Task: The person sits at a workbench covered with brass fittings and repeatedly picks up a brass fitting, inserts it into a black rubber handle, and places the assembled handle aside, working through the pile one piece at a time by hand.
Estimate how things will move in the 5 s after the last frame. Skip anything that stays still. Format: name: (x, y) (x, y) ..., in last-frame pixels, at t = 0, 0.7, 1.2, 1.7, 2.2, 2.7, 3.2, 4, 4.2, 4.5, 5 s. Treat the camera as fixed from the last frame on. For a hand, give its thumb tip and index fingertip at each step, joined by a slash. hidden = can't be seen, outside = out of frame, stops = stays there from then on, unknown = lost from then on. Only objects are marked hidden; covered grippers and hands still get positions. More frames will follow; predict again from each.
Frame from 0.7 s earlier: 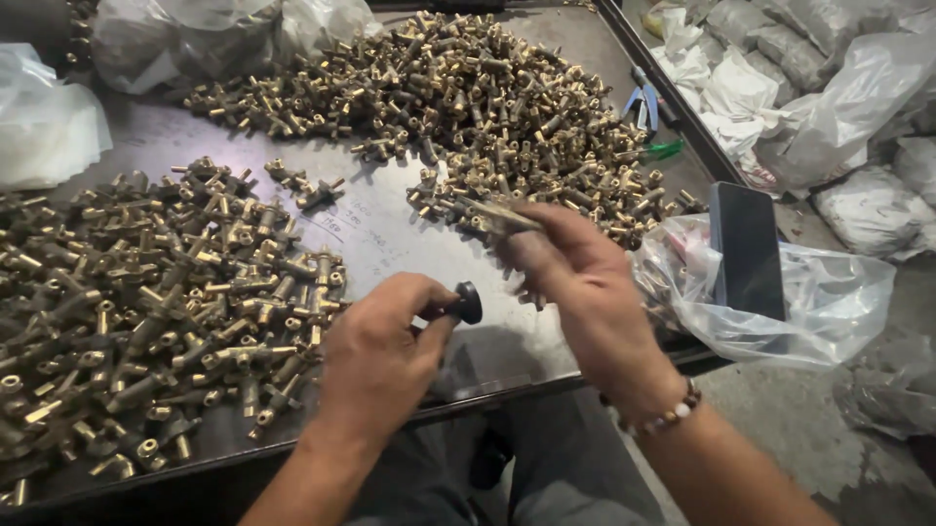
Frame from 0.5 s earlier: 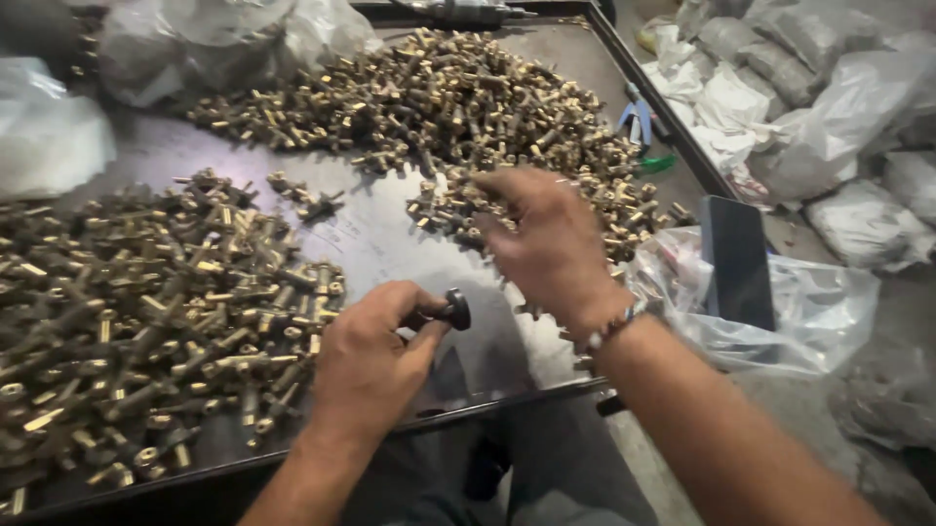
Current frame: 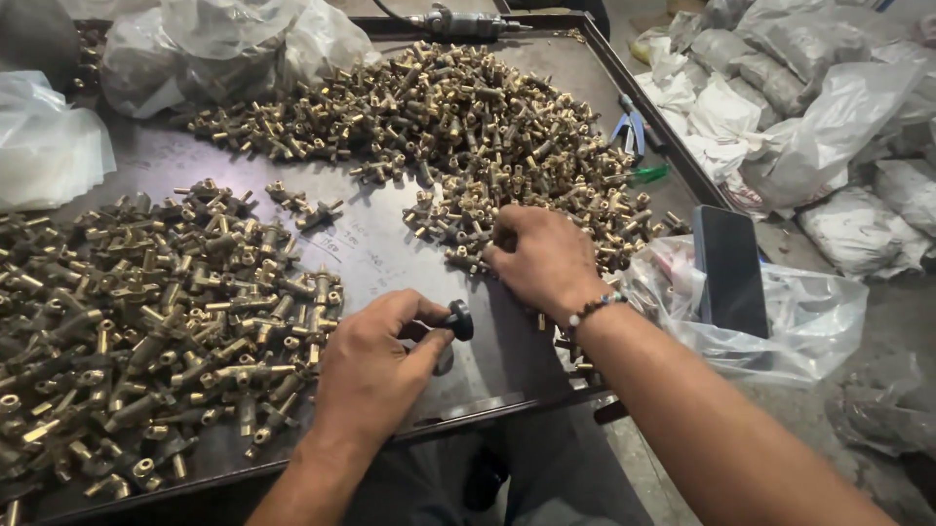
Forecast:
black rubber handle: (458, 320) (457, 306) (452, 298) (458, 306) (460, 321) (465, 329) (446, 329) (462, 311) (460, 311) (460, 317) (448, 333)
brass fitting: (499, 240) (499, 287) (491, 304) (495, 304) (485, 324) (495, 329) (450, 242) (316, 233) stops
brass fitting: hidden hidden hidden hidden hidden hidden hidden (495, 311) (498, 319) (494, 318) (479, 332)
left hand: (445, 334)/(439, 315) (445, 321)/(436, 301) (439, 315)/(432, 293) (446, 320)/(445, 300) (441, 323)/(444, 311) (446, 346)/(450, 326) (432, 344)/(424, 327) (448, 326)/(442, 309) (447, 326)/(443, 310) (447, 330)/(447, 314) (427, 329)/(438, 322)
right hand: (487, 253)/(502, 241) (512, 299)/(497, 268) (512, 298)/(487, 293) (519, 292)/(494, 304) (505, 317)/(483, 311) (502, 310)/(502, 345) (425, 254)/(437, 226) (505, 302)/(507, 296) (515, 310)/(512, 304) (513, 314)/(508, 309) (487, 345)/(486, 332)

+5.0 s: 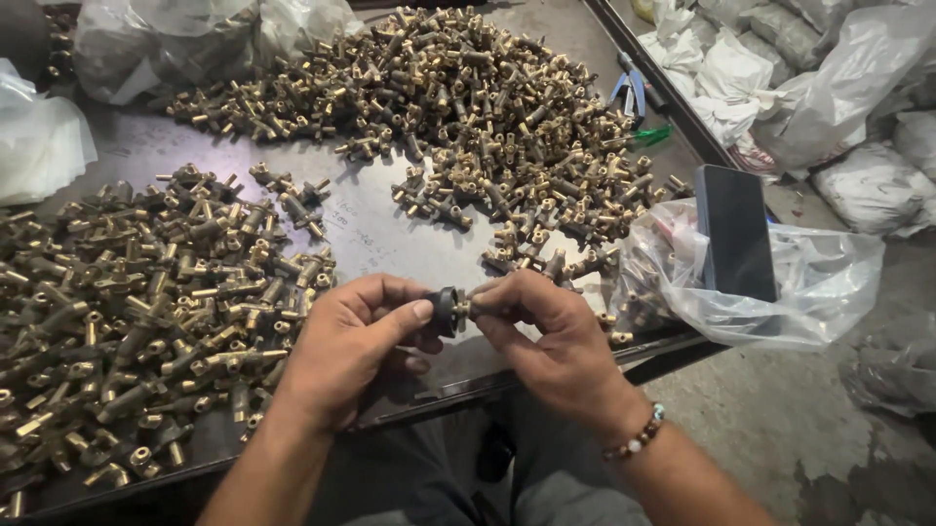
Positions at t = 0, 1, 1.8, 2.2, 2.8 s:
black rubber handle: (442, 311) (450, 300) (451, 292) (449, 294) (446, 310)
brass fitting: hidden (506, 244) (489, 289) (479, 292) (472, 304)
left hand: (420, 307)/(431, 300) (439, 311)/(428, 297) (434, 307)/(430, 295) (433, 307)/(433, 294) (426, 309)/(435, 303)
right hand: (480, 322)/(479, 308) (481, 258)/(490, 231) (506, 282)/(497, 274) (499, 294)/(488, 282) (483, 317)/(476, 302)

